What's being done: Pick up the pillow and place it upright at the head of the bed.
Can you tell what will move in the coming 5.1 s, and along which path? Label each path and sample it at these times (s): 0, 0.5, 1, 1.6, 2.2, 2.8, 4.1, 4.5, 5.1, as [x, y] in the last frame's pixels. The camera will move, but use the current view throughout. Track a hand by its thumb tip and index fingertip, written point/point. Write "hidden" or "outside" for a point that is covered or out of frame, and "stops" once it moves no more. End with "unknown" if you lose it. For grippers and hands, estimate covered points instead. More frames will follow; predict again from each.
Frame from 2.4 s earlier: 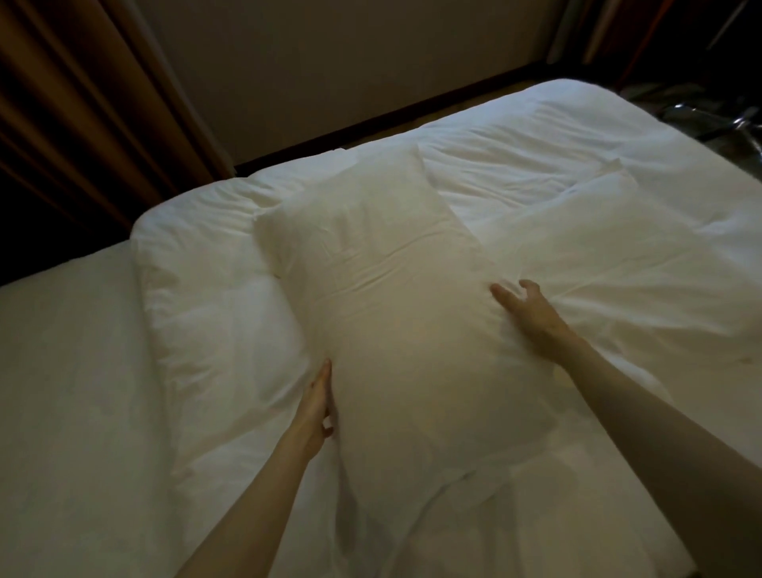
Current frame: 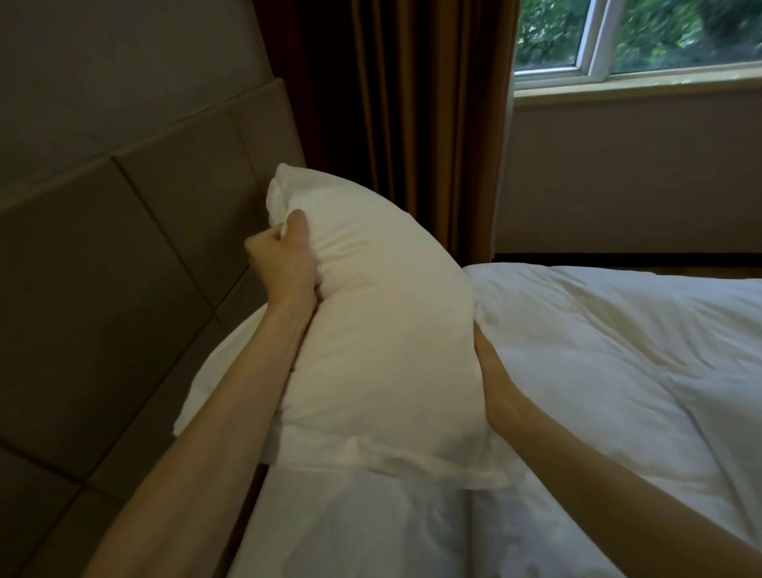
plump white pillow: [381, 340] [347, 286] [338, 316] [346, 311] [339, 311] [337, 306] [328, 312] stops
left hand: [305, 214]/[299, 249] [312, 188]/[313, 205] [313, 278]/[308, 289] [322, 260]/[313, 270] [293, 274]/[287, 287] [293, 280]/[280, 288] [272, 299]/[264, 285] [315, 290]/[314, 274] [302, 311]/[297, 293]
right hand: [464, 322]/[462, 312] [399, 266]/[386, 268] [362, 321]/[362, 334] [370, 330]/[368, 348] [361, 330]/[364, 331] [363, 324]/[364, 332] [367, 351]/[376, 346] [369, 297]/[376, 291] [354, 350]/[355, 363]

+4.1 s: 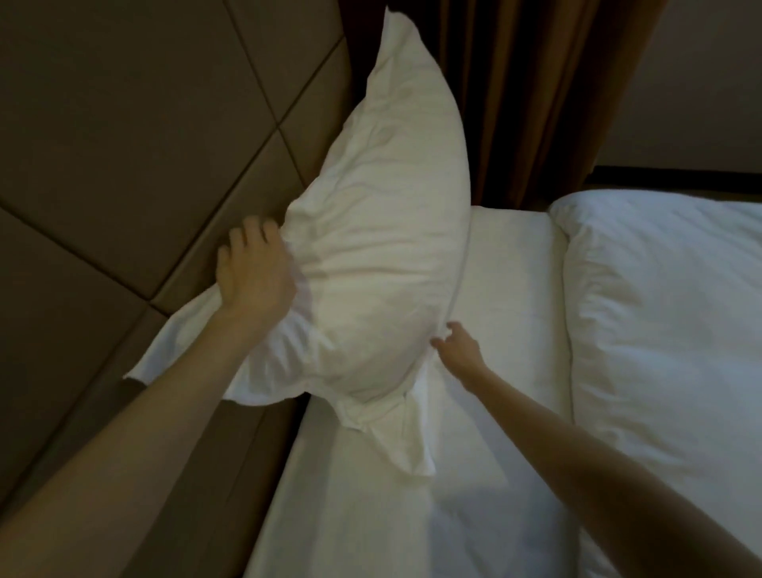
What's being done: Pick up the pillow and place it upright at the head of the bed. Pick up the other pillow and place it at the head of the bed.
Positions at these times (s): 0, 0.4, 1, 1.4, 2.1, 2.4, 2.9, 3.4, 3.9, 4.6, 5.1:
left hand: [279, 260]/[265, 233] [356, 239]/[354, 208] [333, 277]/[325, 243] [271, 330]/[271, 324] [452, 490]/[479, 483] outside outside outside outside outside unknown
right hand: [434, 340]/[446, 328] [446, 253]/[456, 240] [412, 336]/[411, 351] [439, 348]/[432, 352] [693, 547]/[675, 560] outside outside unknown

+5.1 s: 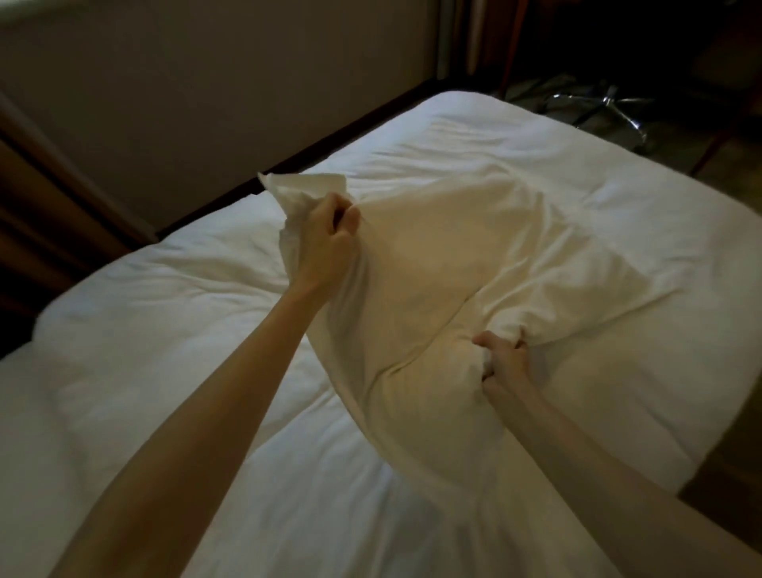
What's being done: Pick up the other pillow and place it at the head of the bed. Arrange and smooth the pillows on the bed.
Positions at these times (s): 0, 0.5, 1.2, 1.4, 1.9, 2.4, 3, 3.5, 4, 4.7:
flat white pillow in loose case: [452, 304] [244, 355] hidden outside outside outside outside hidden hidden hidden
left hand: [352, 207]/[358, 221] outside unknown
right hand: [473, 338]/[498, 333] [311, 381]/[348, 343] outside outside outside outside outside outside outside outside

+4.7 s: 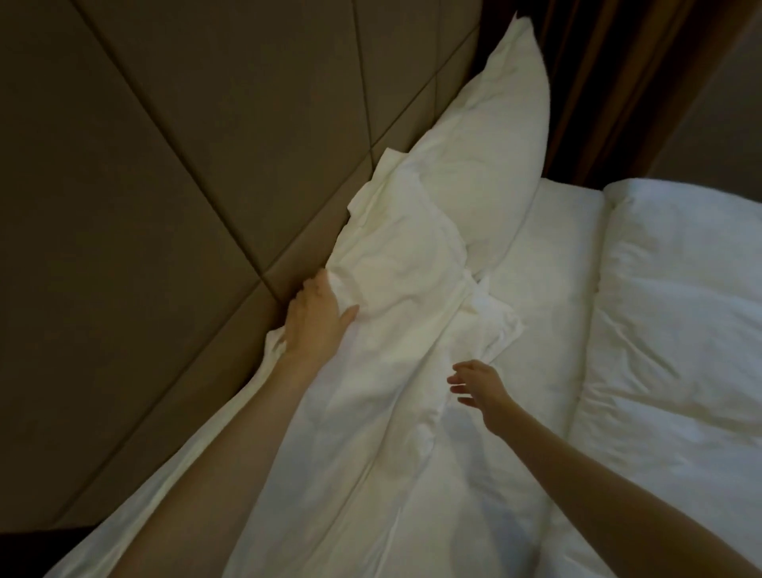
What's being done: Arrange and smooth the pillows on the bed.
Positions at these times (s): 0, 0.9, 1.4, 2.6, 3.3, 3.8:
flat white pillow in loose case: [351, 381] [380, 298] [388, 325] [367, 353] [339, 384] [342, 376]
left hand: [357, 301]/[321, 270] [416, 159]/[402, 161] [427, 247]/[434, 226] [362, 327]/[375, 293] [343, 441]/[347, 397] [307, 425]/[297, 381]
right hand: [457, 375]/[451, 371] [457, 247]/[470, 233] [480, 328]/[489, 328] [453, 325]/[465, 320] [404, 464]/[410, 427] [413, 411]/[422, 395]

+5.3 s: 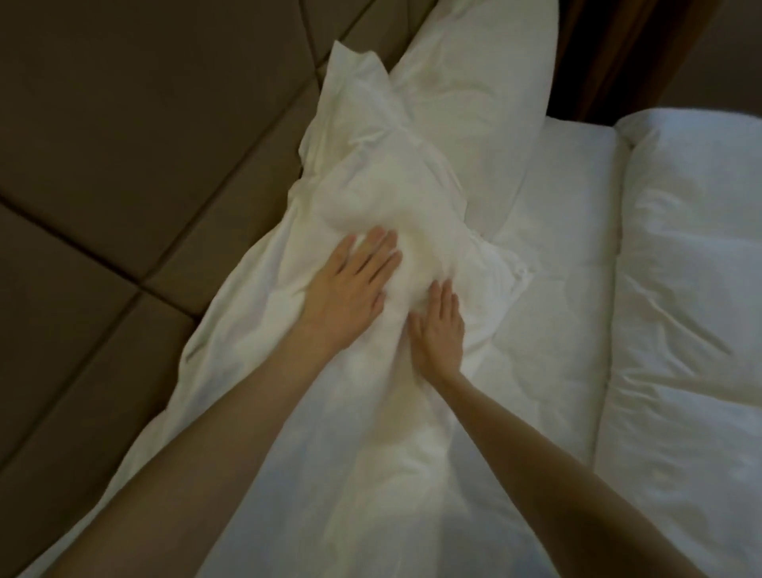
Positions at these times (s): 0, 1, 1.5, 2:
plump white pillow: [482, 101] [482, 101] [480, 103] [476, 80]
flat white pillow in loose case: [339, 369] [391, 304] [389, 264] [389, 264]
left hand: [382, 288]/[394, 246] [417, 150]/[389, 107] [427, 124]/[403, 118] [422, 15]/[402, 31]
right hand: [414, 311]/[440, 281] [487, 284]/[498, 276] [471, 248]/[471, 257] [507, 215]/[504, 208]

